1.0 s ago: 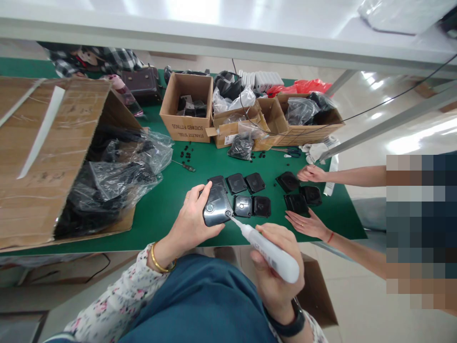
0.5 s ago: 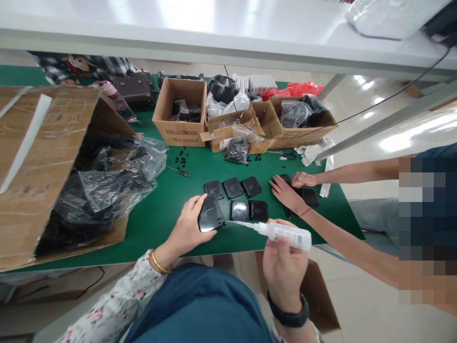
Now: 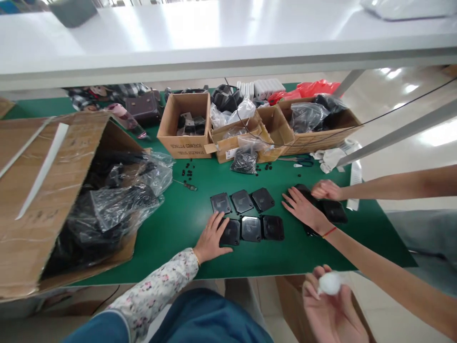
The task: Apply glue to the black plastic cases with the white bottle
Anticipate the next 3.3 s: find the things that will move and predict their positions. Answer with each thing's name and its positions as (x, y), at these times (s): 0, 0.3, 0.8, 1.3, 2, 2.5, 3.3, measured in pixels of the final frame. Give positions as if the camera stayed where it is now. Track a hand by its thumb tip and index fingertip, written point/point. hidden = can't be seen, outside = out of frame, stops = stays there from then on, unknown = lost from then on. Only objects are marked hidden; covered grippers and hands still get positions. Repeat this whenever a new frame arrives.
white glue bottle: (329, 284) (326, 283) (340, 313) (336, 329) (217, 190) (215, 172) (219, 174)
black plastic case: (230, 232) (228, 232) (228, 232) (228, 232) (228, 232) (228, 232) (241, 221)
black plastic case: (251, 229) (251, 229) (251, 229) (251, 229) (251, 229) (253, 226) (257, 221)
black plastic case: (272, 228) (272, 228) (272, 228) (272, 228) (272, 228) (272, 228) (278, 215)
small screwdriver: (188, 186) (188, 186) (220, 181) (267, 185) (264, 183) stops
left hand: (227, 244)/(225, 217) (210, 203)/(205, 190) (223, 185)/(222, 183) (260, 189)/(259, 181) (204, 245)/(203, 226) (225, 241)/(223, 214) (246, 228)/(244, 206)
right hand: (342, 285)/(327, 271) (327, 237)/(320, 229) (358, 319)/(339, 296) (346, 334)/(329, 315) (212, 193)/(219, 188) (215, 179)/(217, 171) (270, 216)/(273, 205)

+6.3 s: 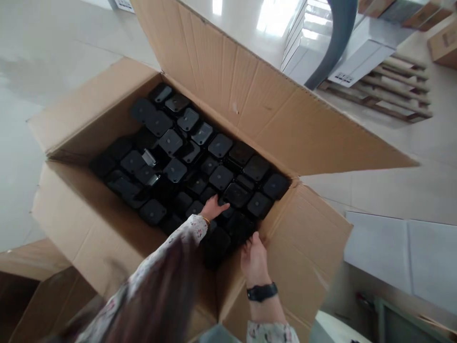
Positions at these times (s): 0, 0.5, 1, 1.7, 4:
left hand: (227, 201)/(224, 196) (218, 196)/(219, 196) (210, 191)/(213, 192) (206, 198)/(210, 195) unknown

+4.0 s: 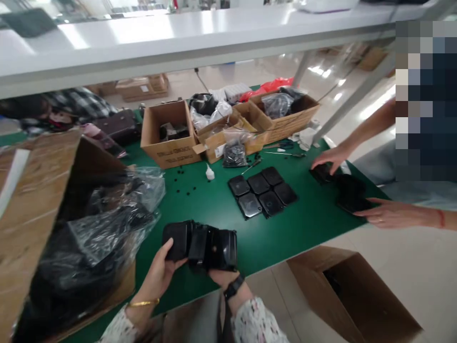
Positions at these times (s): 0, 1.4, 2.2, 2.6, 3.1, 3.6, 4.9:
black plastic case: hidden (174, 209) (174, 209) (174, 209) (164, 204) (161, 208) (161, 208)
black plastic case: hidden (199, 223) (186, 265) (178, 263) (178, 263) (185, 258) (215, 236)
black plastic case: hidden (235, 225) (228, 230) (228, 230) (228, 230) (230, 229) (233, 210)
left hand: (176, 240)/(180, 234) (138, 248)/(139, 254) (176, 266)/(190, 264) (172, 223)/(158, 214) (172, 205)/(162, 194) (193, 269)/(189, 247) (223, 253)/(209, 233)
right hand: (213, 235)/(206, 231) (236, 239)/(232, 223) (196, 187)/(190, 184) (192, 193)/(194, 190) (202, 192)/(199, 189) (234, 246)/(228, 223) (235, 193)/(234, 192)

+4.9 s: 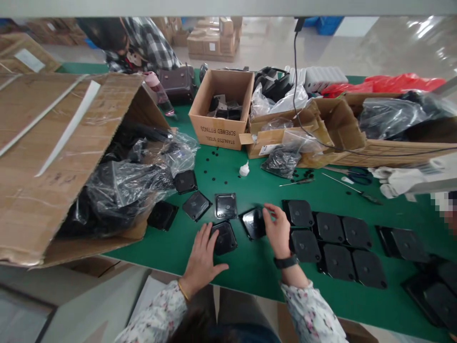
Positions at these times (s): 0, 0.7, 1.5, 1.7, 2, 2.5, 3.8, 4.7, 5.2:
white glue bottle: (244, 170) (244, 170) (277, 218) (289, 243) (304, 265) (333, 301) outside outside outside
black plastic case: (226, 206) (226, 206) (226, 206) (227, 211) (222, 200) (182, 251) outside (184, 252) (168, 260)
left hand: (225, 259)/(219, 233) (171, 208)/(165, 198) (186, 217)/(174, 199) (232, 226)/(237, 197) (221, 201)/(226, 180) (150, 230)/(192, 226) outside/(214, 327) (160, 284)/(174, 243) (138, 309)/(159, 251)
right hand: (266, 210)/(264, 206) (239, 180)/(251, 168) (270, 222)/(273, 210) (280, 244)/(284, 231) (301, 277)/(308, 263) outside/(339, 301) outside unknown

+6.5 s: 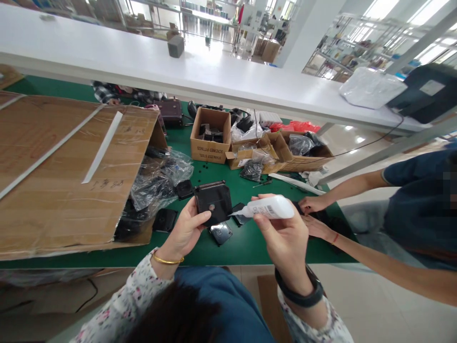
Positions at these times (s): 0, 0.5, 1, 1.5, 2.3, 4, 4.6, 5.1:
white glue bottle: (270, 208) (268, 210) (267, 212) (250, 241) (259, 254) hidden hidden (277, 197)
black plastic case: (214, 203) (213, 202) (212, 200) (211, 198) (216, 201) hidden hidden (233, 190)
right hand: (253, 213)/(260, 199) (251, 213)/(257, 201) (249, 215)/(256, 203) (235, 235)/(240, 218) (242, 241)/(253, 234) unknown

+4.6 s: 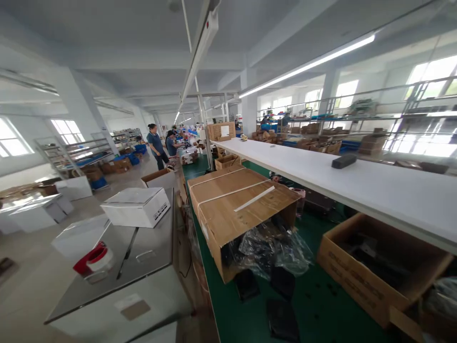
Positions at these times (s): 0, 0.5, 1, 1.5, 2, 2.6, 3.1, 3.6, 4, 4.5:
black plastic case: (282, 319) (275, 307) (274, 319) (274, 319) (278, 319) (278, 314) (289, 321) (292, 323) (292, 322) (292, 326)

